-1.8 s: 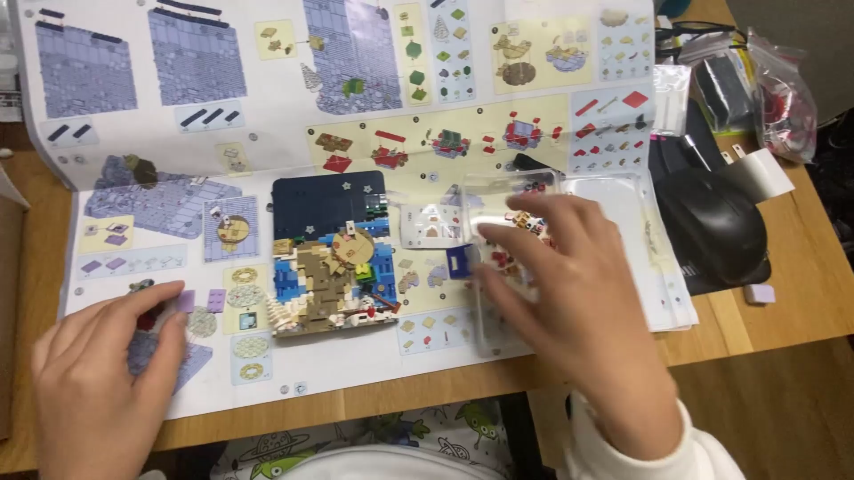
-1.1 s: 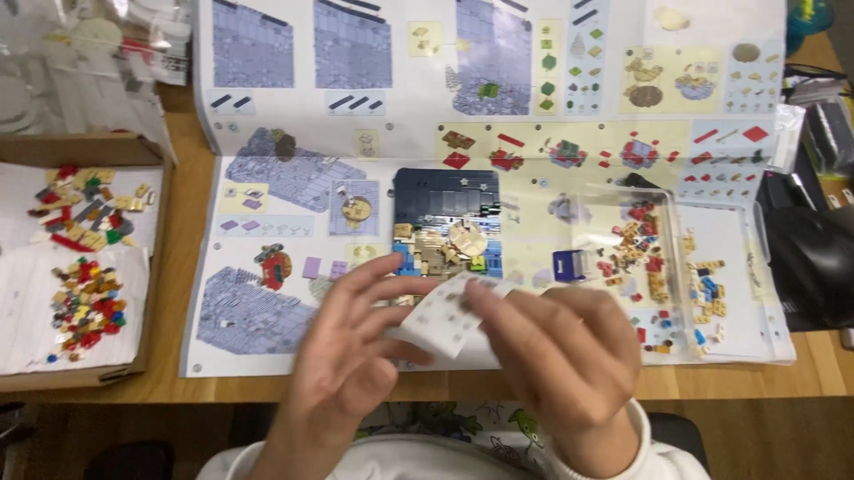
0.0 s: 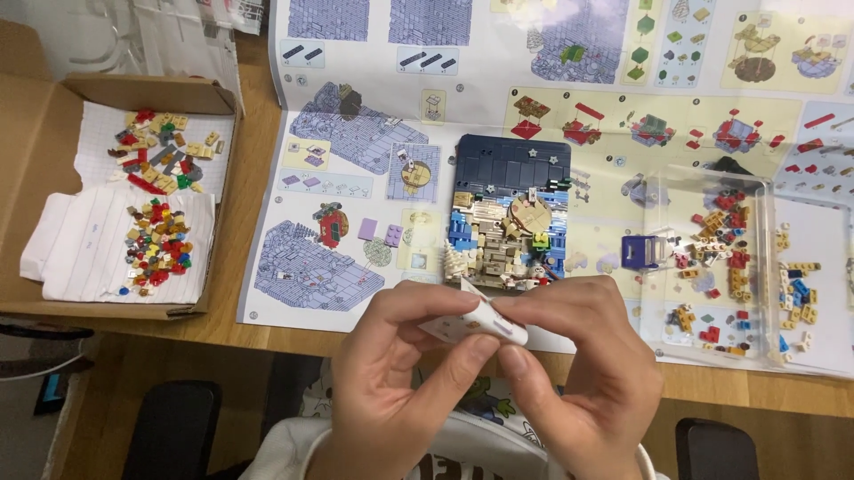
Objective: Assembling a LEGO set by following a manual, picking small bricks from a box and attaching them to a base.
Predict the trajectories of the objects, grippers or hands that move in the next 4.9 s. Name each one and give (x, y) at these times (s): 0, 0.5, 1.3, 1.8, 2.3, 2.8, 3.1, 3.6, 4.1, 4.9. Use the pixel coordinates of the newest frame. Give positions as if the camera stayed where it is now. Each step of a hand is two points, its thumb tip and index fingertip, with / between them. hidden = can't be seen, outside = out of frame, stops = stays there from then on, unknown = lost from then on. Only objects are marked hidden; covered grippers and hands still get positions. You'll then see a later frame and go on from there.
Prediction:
white sticker sheet: (478, 317) (509, 318) (607, 257) (610, 226) stops
small picture sticker: (504, 320) (539, 312) (673, 324) (777, 358) (626, 392) (594, 365) (586, 348) (523, 335) (458, 317) (412, 274)
left hand: (487, 347)/(472, 308) (504, 344)/(500, 314) (642, 264)/(648, 207) (774, 332)/(761, 303) (653, 417)/(635, 345) (604, 386)/(582, 337) (579, 378)/(555, 333) (516, 360)/(496, 321) (417, 343)/(398, 305) (352, 229)/(353, 215)
right hand: (510, 342)/(506, 309) (558, 319)/(553, 319) (708, 314)/(685, 319) (788, 376)/(834, 378) (636, 410)/(660, 407) (577, 386)/(622, 383) (584, 385)/(600, 317) (524, 352)/(534, 307) (458, 331)/(473, 288) (415, 288)/(422, 254)

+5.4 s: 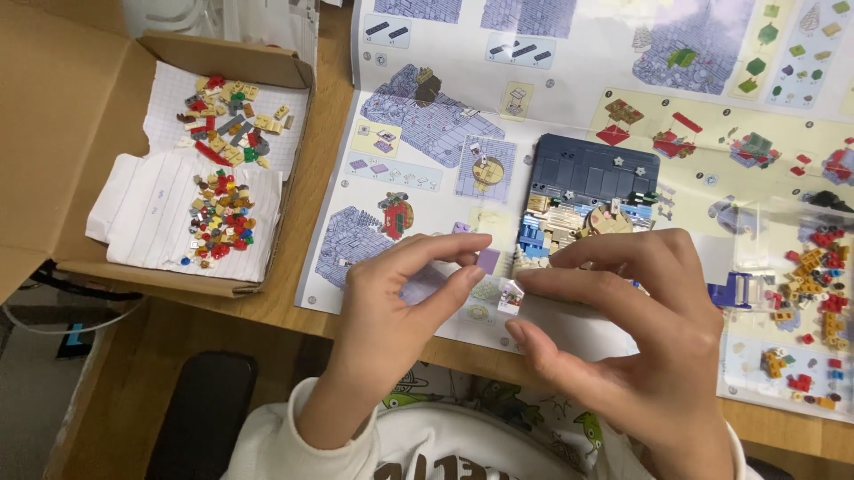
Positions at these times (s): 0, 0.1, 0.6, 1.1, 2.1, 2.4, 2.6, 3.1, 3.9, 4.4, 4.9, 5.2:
small picture sticker: (510, 296) (524, 304) (545, 304) (538, 295) (548, 301) (548, 302) stops
smooth lavender LEGO tile: (487, 260) (500, 264) (522, 277) (528, 290) (529, 291) (529, 292) (537, 303) (542, 306) stops
left hand: (475, 271)/(484, 241) (488, 280)/(498, 242) (512, 287)/(523, 252) (513, 289)/(537, 263) (510, 293)/(533, 265) (513, 297)/(536, 267) (521, 308)/(545, 274) (524, 312)/(543, 274) (528, 313)/(536, 288) stops
right hand: (513, 310)/(524, 277) (525, 315)/(540, 285) (548, 314)/(568, 284) (539, 307)/(555, 278) (547, 309)/(566, 281) (549, 309)/(568, 281) (553, 312)/(568, 281) stops

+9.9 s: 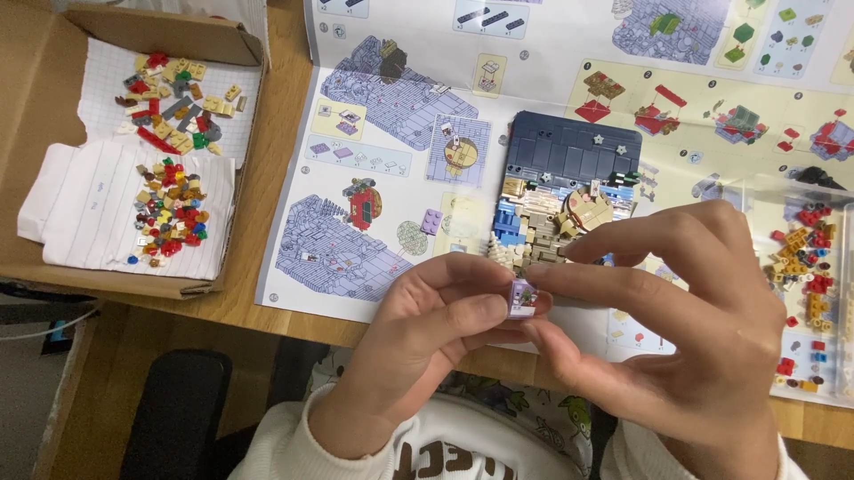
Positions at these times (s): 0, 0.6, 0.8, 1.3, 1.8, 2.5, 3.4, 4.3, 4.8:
right hand: (534, 301)/(536, 273) (531, 299)/(538, 271) (528, 300)/(539, 268) (530, 301)/(540, 270) (531, 303)/(537, 269) (530, 298)/(537, 270) (563, 328)/(578, 293) (536, 315)/(529, 293) (536, 292)/(524, 255)

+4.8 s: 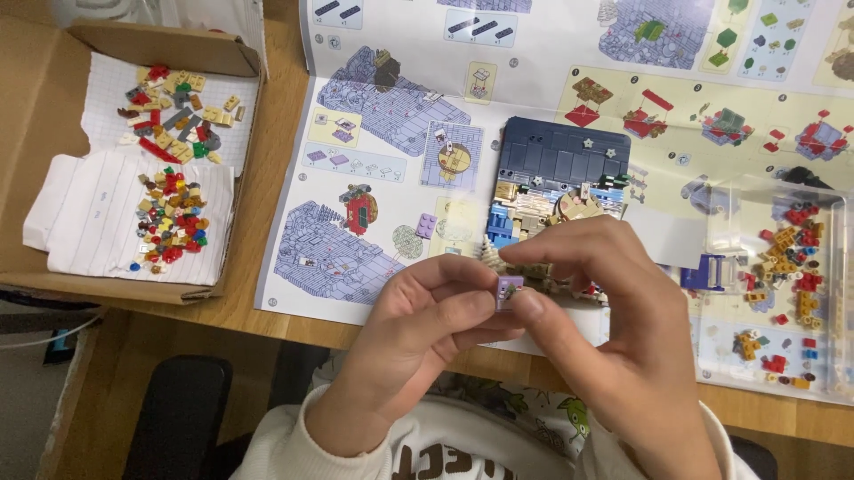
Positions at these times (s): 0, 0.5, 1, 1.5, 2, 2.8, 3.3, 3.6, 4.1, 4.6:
small picture sticker: (510, 292) (497, 286) (488, 274) (478, 262) hidden hidden hidden hidden hidden hidden
smooth lavender LEGO tile: (508, 292) (499, 285) (475, 257) (478, 261) (476, 278) (500, 299) (522, 308) (516, 309) (493, 305) (469, 239)
left hand: (485, 300)/(491, 283) (489, 314)/(492, 273) (469, 268)/(467, 222) (496, 282)/(460, 219) (485, 288)/(473, 241) (492, 310)/(461, 314) (471, 339)/(470, 348) (464, 320)/(453, 244) (492, 314)/(469, 267) (461, 242)/(458, 222)
right hand: (521, 290)/(510, 255) (500, 278)/(505, 282) (486, 250)/(486, 262) (500, 256)/(486, 260) (530, 285)/(482, 257) (502, 317)/(497, 266) (515, 318)/(500, 297) (524, 322)/(512, 285) (523, 329)/(500, 280) (491, 249)/(484, 217)

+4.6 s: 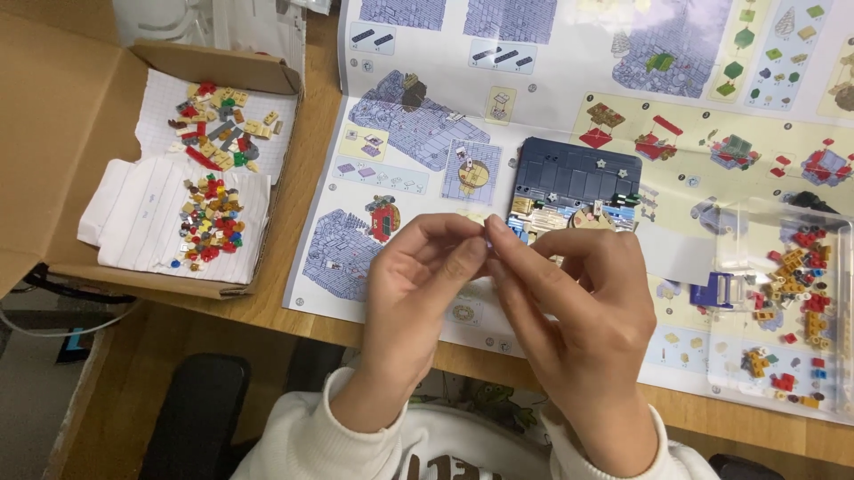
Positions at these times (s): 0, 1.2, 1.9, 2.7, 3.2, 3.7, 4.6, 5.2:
small picture sticker: hidden (497, 253) (498, 251) (503, 252) (505, 256) (501, 253) (506, 256) (516, 248)
smooth lavender LEGO tile: (487, 245) (497, 253) (498, 251) (503, 252) (503, 256) (500, 253) (505, 255) (514, 248)
left hand: (479, 248)/(476, 230) (481, 264)/(491, 236) (482, 264)/(491, 233) (496, 276)/(497, 235) (498, 278)/(501, 237) (492, 269)/(497, 237) (497, 274)/(505, 236) (509, 281)/(513, 234)
right hand: (507, 255)/(502, 224) (511, 262)/(509, 261) (503, 264)/(514, 256) (521, 263)/(522, 255) (519, 267)/(521, 257) (517, 260)/(519, 255) (523, 260)/(526, 250) (531, 254)/(525, 253)

